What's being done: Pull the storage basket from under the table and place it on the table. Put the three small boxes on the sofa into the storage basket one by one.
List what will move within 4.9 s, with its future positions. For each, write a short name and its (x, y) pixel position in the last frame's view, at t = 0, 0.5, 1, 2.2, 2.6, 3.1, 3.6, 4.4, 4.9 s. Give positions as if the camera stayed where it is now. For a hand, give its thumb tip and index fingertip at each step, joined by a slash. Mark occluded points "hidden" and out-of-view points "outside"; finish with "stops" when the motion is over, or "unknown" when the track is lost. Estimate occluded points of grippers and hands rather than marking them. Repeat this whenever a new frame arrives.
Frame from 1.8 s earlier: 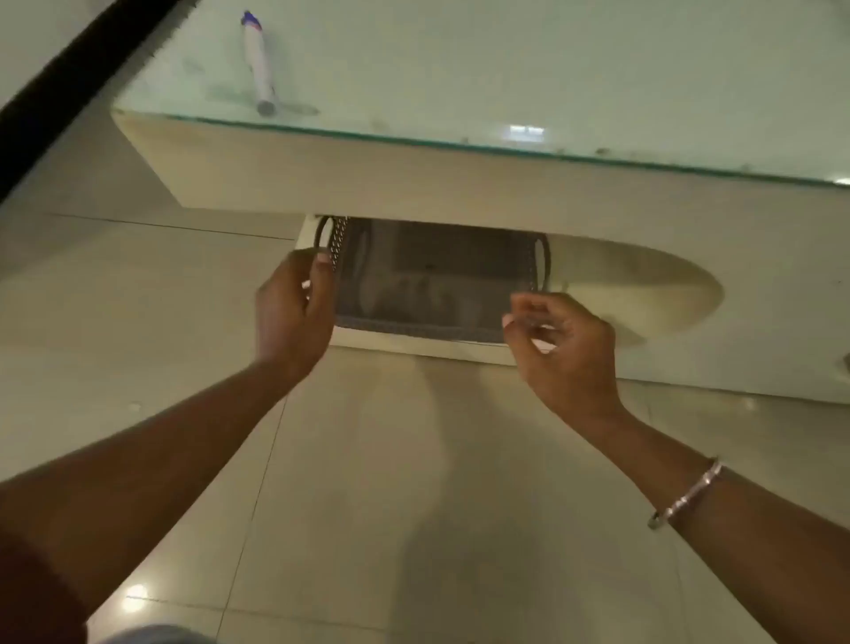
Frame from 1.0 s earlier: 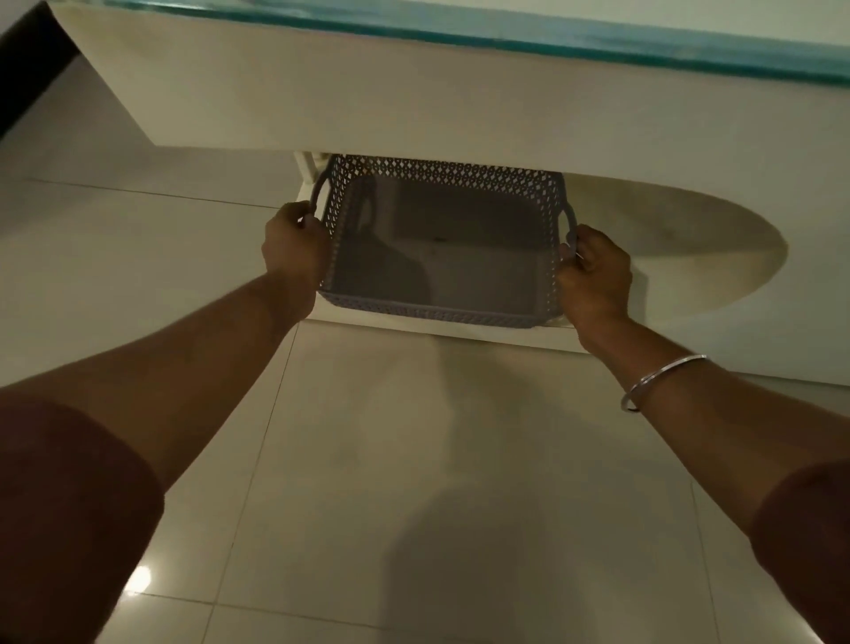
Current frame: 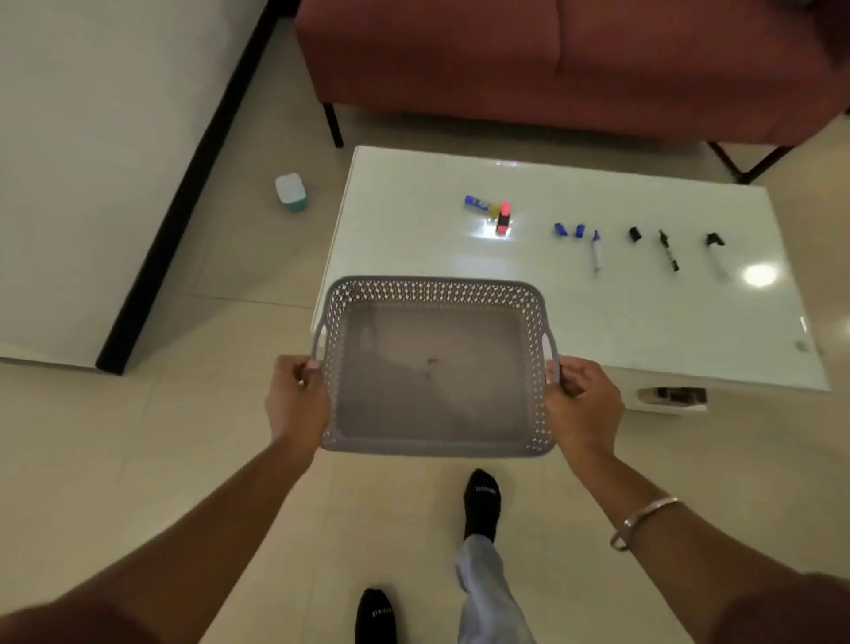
gray perforated storage basket: (436, 367) (475, 272) (471, 277) hidden hidden hidden hidden (480, 308) (480, 308)
small cream box with pink lid: hidden hidden hidden outside outside outside outside outside (417, 98)
left hand: (309, 363)/(312, 362) (389, 272)/(389, 263) (394, 273)/(394, 262) outside outside outside outside outside (354, 118)/(354, 84)
right hand: (548, 377)/(554, 363) (562, 271)/(569, 263) (553, 279)/(559, 271) outside outside outside outside outside (399, 117)/(437, 118)

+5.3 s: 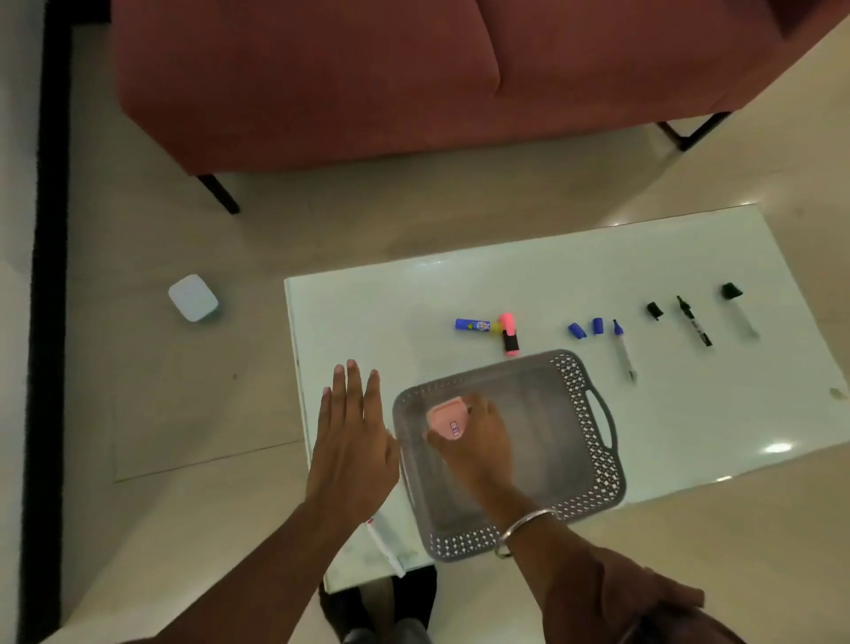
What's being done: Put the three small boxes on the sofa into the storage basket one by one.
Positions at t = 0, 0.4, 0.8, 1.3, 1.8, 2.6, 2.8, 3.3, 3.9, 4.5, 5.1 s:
small cream box with pink lid: (449, 420) (434, 425) (434, 430) stops
left hand: (385, 432)/(370, 376) (360, 448)/(344, 392) (349, 439)/(330, 387) (171, 260)/(140, 206) outside outside outside outside outside outside outside
right hand: (426, 431)/(461, 408) (412, 435)/(449, 411) (432, 422)/(455, 403) (297, 264)/(306, 252) outside outside outside outside outside outside outside

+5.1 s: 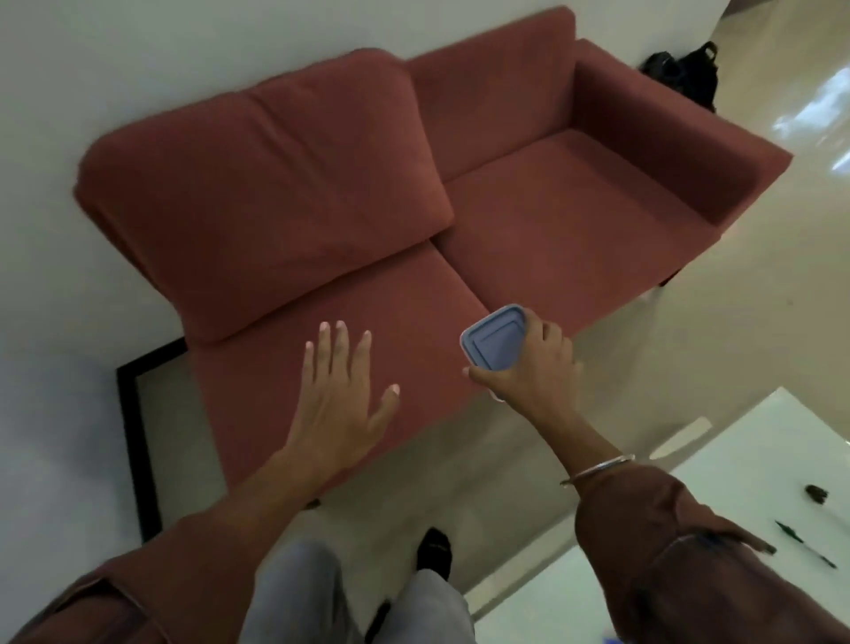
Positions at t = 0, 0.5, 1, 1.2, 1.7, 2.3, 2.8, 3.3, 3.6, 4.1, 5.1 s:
square box with blue lid: (501, 347) outside outside outside outside outside hidden hidden hidden hidden outside
teal box with white lid: (310, 626) (310, 626) (310, 626) (310, 626) (310, 626) (310, 626) (310, 626) (310, 626) (310, 626) (296, 635) outside
left hand: (390, 386)/(361, 334) outside/(319, 642) outside outside outside outside outside outside outside outside outside
right hand: (458, 370)/(525, 313) outside/(487, 605) outside outside outside outside outside outside outside outside/(300, 623) outside

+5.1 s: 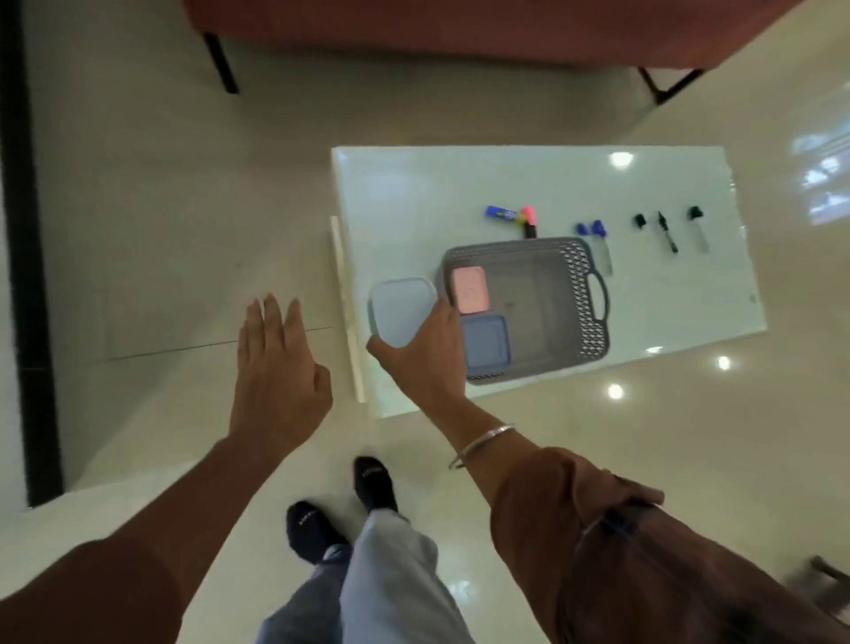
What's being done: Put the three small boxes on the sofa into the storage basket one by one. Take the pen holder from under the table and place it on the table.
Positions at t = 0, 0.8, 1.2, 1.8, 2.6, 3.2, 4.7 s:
teal box with white lid: (402, 312) (508, 272) (509, 282) stops
brown compartment pen holder: hidden hidden hidden (658, 339) (658, 339) (670, 356) (676, 289)
left hand: (307, 368)/(287, 305) (495, 326)/(473, 284) (522, 343)/(503, 294) outside (668, 366)/(662, 351) (676, 358)/(667, 354) (690, 266)/(674, 254)
right hand: (370, 344)/(435, 300) (497, 294)/(532, 264) (540, 289)/(567, 259) outside (688, 353)/(685, 339) (692, 351)/(685, 343) (729, 261)/(721, 250)

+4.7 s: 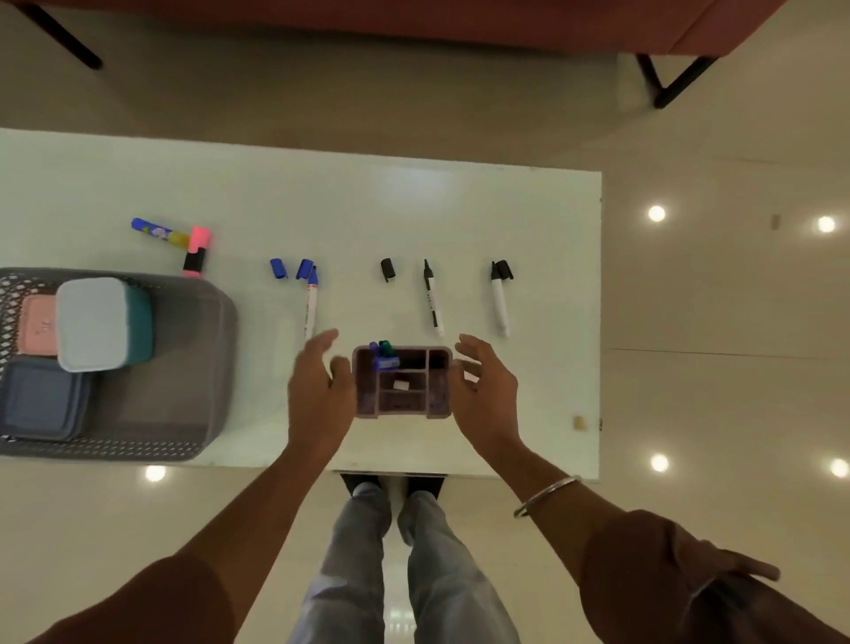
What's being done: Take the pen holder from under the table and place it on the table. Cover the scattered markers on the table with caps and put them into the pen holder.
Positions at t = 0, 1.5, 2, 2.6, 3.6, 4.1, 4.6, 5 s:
black marker with plain white barrel: (499, 300) (534, 287) (518, 286) (477, 268) (369, 374) stops
black marker cap: (505, 270) (501, 250) (488, 256) (449, 246) (363, 353) stops
black marker with printed barrel: (433, 296) (433, 296) (433, 296) (433, 296) (433, 296) (431, 292) (409, 246) (395, 253)
black marker cap: (388, 268) (388, 268) (388, 268) (388, 268) (388, 268) (386, 262) (370, 218) (364, 232)
left hand: (338, 358)/(337, 333) (503, 251)/(499, 241) (482, 252)/(482, 248) (435, 241)/(441, 232) (336, 303)/(342, 304) (397, 260)/(384, 260) (363, 206)/(361, 202) (347, 224)/(349, 220)
right hand: (457, 362)/(460, 340) (540, 293)/(537, 282) (524, 294)/(521, 278) (485, 275)/(477, 267) (372, 384)/(379, 382) (421, 290)/(436, 281) (401, 250)/(397, 236) (379, 248)/(377, 240)

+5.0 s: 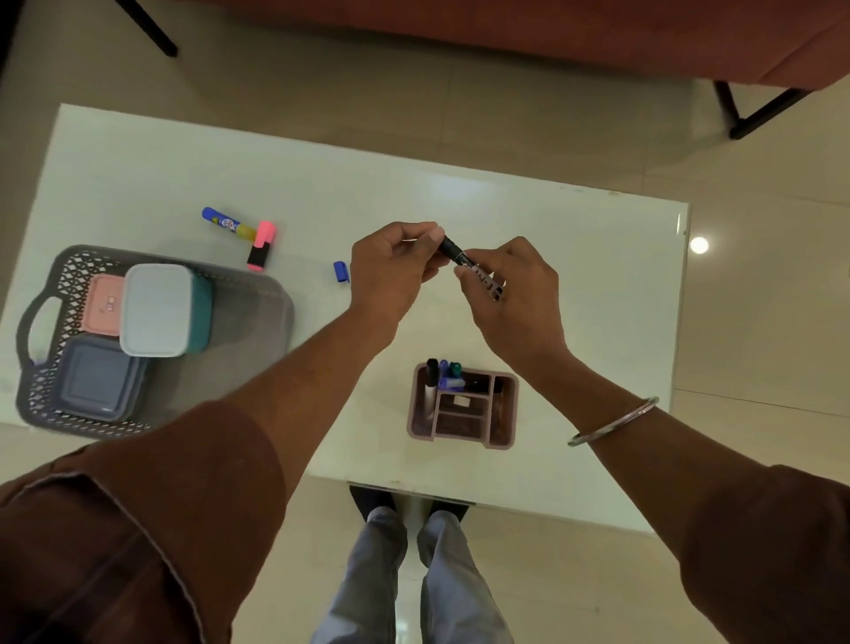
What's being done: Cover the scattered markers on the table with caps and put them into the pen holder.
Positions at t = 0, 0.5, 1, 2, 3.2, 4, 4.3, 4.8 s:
black marker with printed barrel: (478, 272) (422, 401) (425, 428) (416, 409) (416, 409) hidden hidden hidden
black marker cap: (449, 247) (424, 356) (417, 427) hidden hidden hidden hidden hidden
blue marker with white barrel: (374, 305) (374, 305) (374, 305) (380, 273) (413, 375) (416, 409) hidden hidden
blue marker cap: (367, 275) (367, 275) (367, 275) (353, 233) (413, 328) (429, 386) hidden hidden
left hand: (435, 237)/(435, 233) (333, 299)/(348, 309) (312, 338)/(323, 330) (340, 222)/(345, 225) (362, 294)/(375, 276) (291, 413)/(307, 405) (237, 346)/(248, 351) (201, 212)/(224, 194)
right hand: (466, 266)/(462, 257) (415, 397)/(425, 386) (387, 418)/(416, 402) (377, 271)/(381, 267) (411, 374)/(419, 358) (418, 424)/(419, 417) (331, 341)/(328, 334) (280, 245)/(281, 247)

